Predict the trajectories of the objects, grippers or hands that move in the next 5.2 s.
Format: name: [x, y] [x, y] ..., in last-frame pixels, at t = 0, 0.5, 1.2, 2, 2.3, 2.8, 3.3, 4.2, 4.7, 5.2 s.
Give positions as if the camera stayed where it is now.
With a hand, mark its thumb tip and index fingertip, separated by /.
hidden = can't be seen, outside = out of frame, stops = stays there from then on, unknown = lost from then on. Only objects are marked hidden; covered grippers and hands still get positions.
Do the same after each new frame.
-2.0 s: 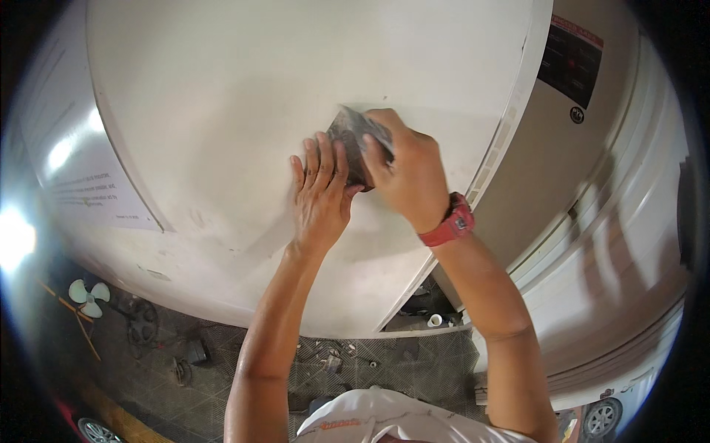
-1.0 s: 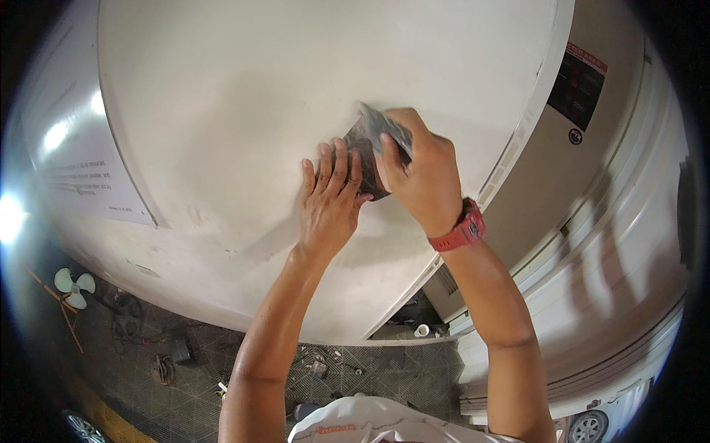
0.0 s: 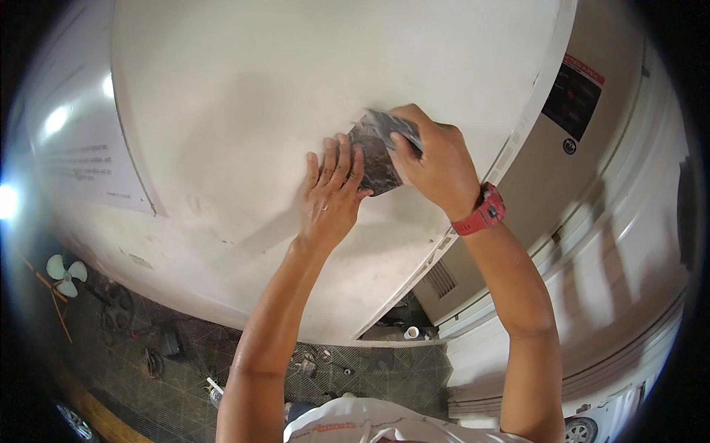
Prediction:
gray mottled metal putty spreader: [376, 162] [368, 164] [366, 162] [367, 157] [367, 157] [365, 160] [317, 274] [290, 414] outside outside
metal putty spreader with pink filler stain: [392, 133] [363, 135] [376, 138] [407, 174] [415, 224] [421, 208] [407, 283] [313, 408] [298, 427] [279, 437]
left hand: [367, 190]/[357, 148] [368, 192]/[343, 145] [367, 191]/[341, 147] [364, 189]/[351, 144] [361, 188]/[357, 144] [372, 199]/[355, 138] [316, 291]/[301, 271] [302, 420]/[303, 410] outside/[261, 440] outside
right hand: [392, 133]/[389, 116] [376, 139]/[371, 119] [370, 150]/[364, 132] [397, 183]/[395, 166] [414, 223]/[417, 204] [420, 205]/[424, 184] [404, 274]/[404, 259] [307, 397]/[306, 378] [298, 419]/[293, 417] [273, 430]/[271, 414]

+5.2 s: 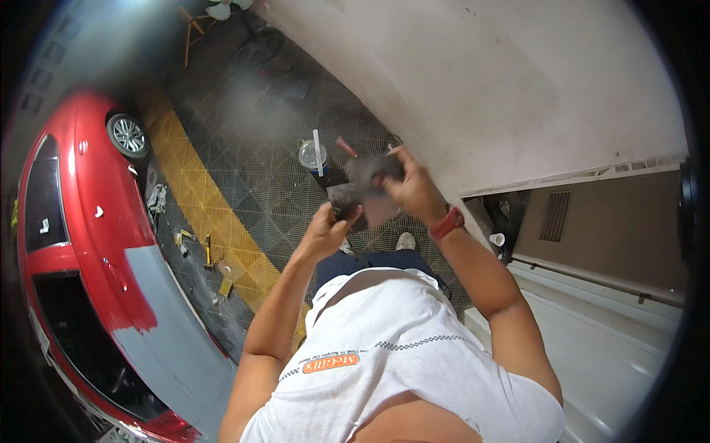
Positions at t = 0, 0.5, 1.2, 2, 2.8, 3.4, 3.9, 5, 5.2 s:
gray mottled metal putty spreader: [345, 199] [383, 207] [427, 232] [442, 233] [427, 227] [438, 208] [439, 205] [421, 224] [418, 231]
metal putty spreader with pink filler stain: [375, 188] [423, 204] [432, 198] [442, 177] [441, 201] [451, 188] [455, 187] [435, 201] [440, 240]
left hand: [359, 210]/[358, 209] [387, 214]/[380, 215] [419, 220]/[413, 214] [437, 228]/[421, 192] [418, 236]/[385, 211] [433, 400]/[407, 396] [443, 396]/[417, 392] [401, 251]/[383, 240] [408, 240]/[404, 234]
right hand: [379, 176]/[389, 161] [432, 227]/[429, 204] [443, 216]/[440, 219] [450, 202]/[441, 204] [451, 219]/[446, 224] [457, 209]/[453, 216] [457, 207]/[452, 214] [446, 222]/[441, 229] [439, 229]/[435, 230]

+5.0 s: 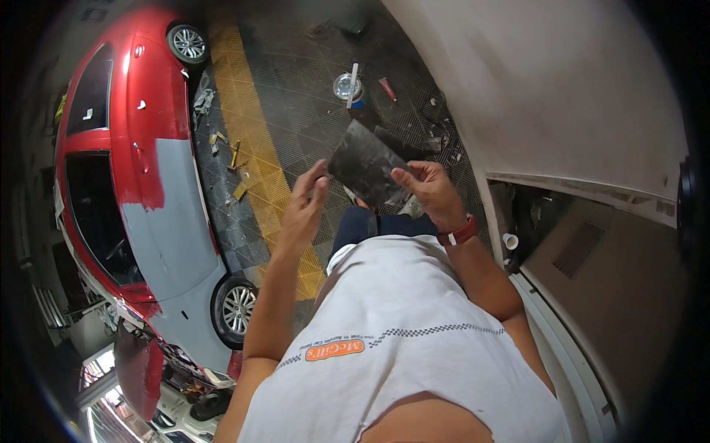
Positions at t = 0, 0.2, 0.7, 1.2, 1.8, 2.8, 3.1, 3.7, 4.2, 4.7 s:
gray mottled metal putty spreader: [366, 164] [351, 168] [310, 146] [348, 159] [323, 147] [315, 144] [333, 148] [437, 83] hidden hidden
metal putty spreader with pink filler stain: [393, 144] [390, 192] [414, 170] [376, 168] [400, 185] [420, 156] [416, 154] [540, 138] hidden hidden
left hand: [327, 182]/[322, 167] [333, 172]/[336, 166] [295, 157]/[290, 147] [349, 168]/[364, 170] [316, 155]/[317, 143] [301, 156]/[294, 136] [325, 158]/[316, 136] [424, 84]/[432, 72] unknown
right hand: [396, 173]/[393, 180] [388, 179]/[392, 181] [404, 159]/[411, 145] [384, 145]/[389, 133] [406, 164]/[396, 144] [414, 161]/[416, 160] [425, 142]/[432, 124] [553, 132]/[562, 132] unknown

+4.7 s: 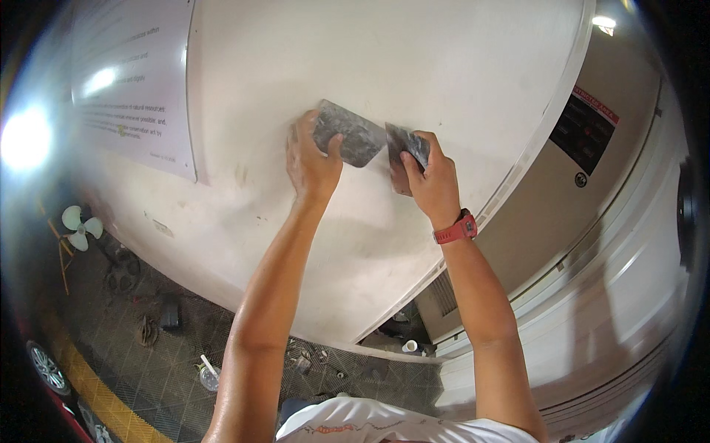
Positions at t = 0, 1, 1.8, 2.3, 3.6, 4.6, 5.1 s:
metal putty spreader with pink filler stain: [405, 157] [385, 164] [365, 137] [377, 140] [327, 104] [403, 160] [397, 153]
right hand: [406, 151]/[415, 135] [388, 157]/[396, 144] [374, 137]/[378, 122] [376, 134]/[380, 121] [339, 109]/[338, 93] [404, 159]/[413, 148] [400, 154]/[407, 140]

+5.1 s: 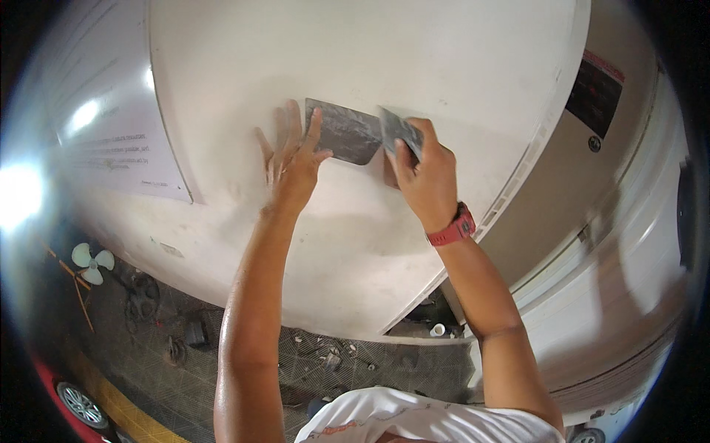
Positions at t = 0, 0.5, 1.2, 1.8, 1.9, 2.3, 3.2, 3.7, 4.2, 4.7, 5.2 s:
gray mottled metal putty spreader: [345, 133] [342, 133] [334, 133] [326, 134] [324, 133] [349, 132] [280, 286] [323, 411] outside outside outside
metal putty spreader with pink filler stain: [397, 141] [361, 125] [354, 123] [326, 107] [330, 113] [417, 177] [367, 249] [331, 392] outside outside outside
right hand: [400, 141]/[406, 125] [374, 131]/[374, 116] [364, 138]/[364, 121] [332, 110]/[331, 93] [334, 121]/[333, 101] [419, 174]/[423, 152] [369, 236]/[364, 225] [322, 389]/[317, 382] outside outside outside

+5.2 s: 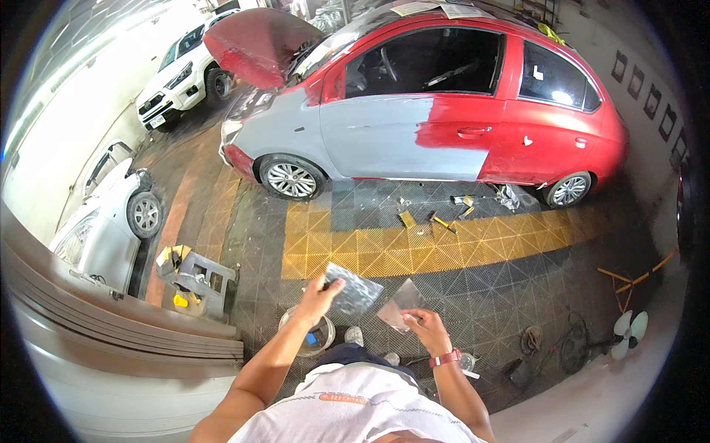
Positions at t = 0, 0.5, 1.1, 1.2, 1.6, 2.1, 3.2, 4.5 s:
gray mottled metal putty spreader: [352, 292] [346, 280] [314, 243] [303, 238] [267, 221] [225, 201] [201, 171] [200, 181]
metal putty spreader with pink filler stain: [402, 306] [392, 302] [329, 244] [302, 243] [282, 221] [239, 186] [218, 156] [215, 173]
left hand: [345, 283]/[345, 280] [343, 280]/[336, 268] [308, 234]/[322, 233] [298, 230]/[305, 224] [268, 222]/[278, 226] [230, 194]/[228, 197] [199, 171]/[205, 171] [197, 177]/[207, 181]
right hand: [404, 317]/[403, 318] [397, 296]/[409, 278] [328, 236]/[332, 229] [302, 235]/[306, 229] [278, 215]/[290, 210] [235, 178]/[235, 183] [218, 148]/[221, 148] [211, 168]/[221, 169]

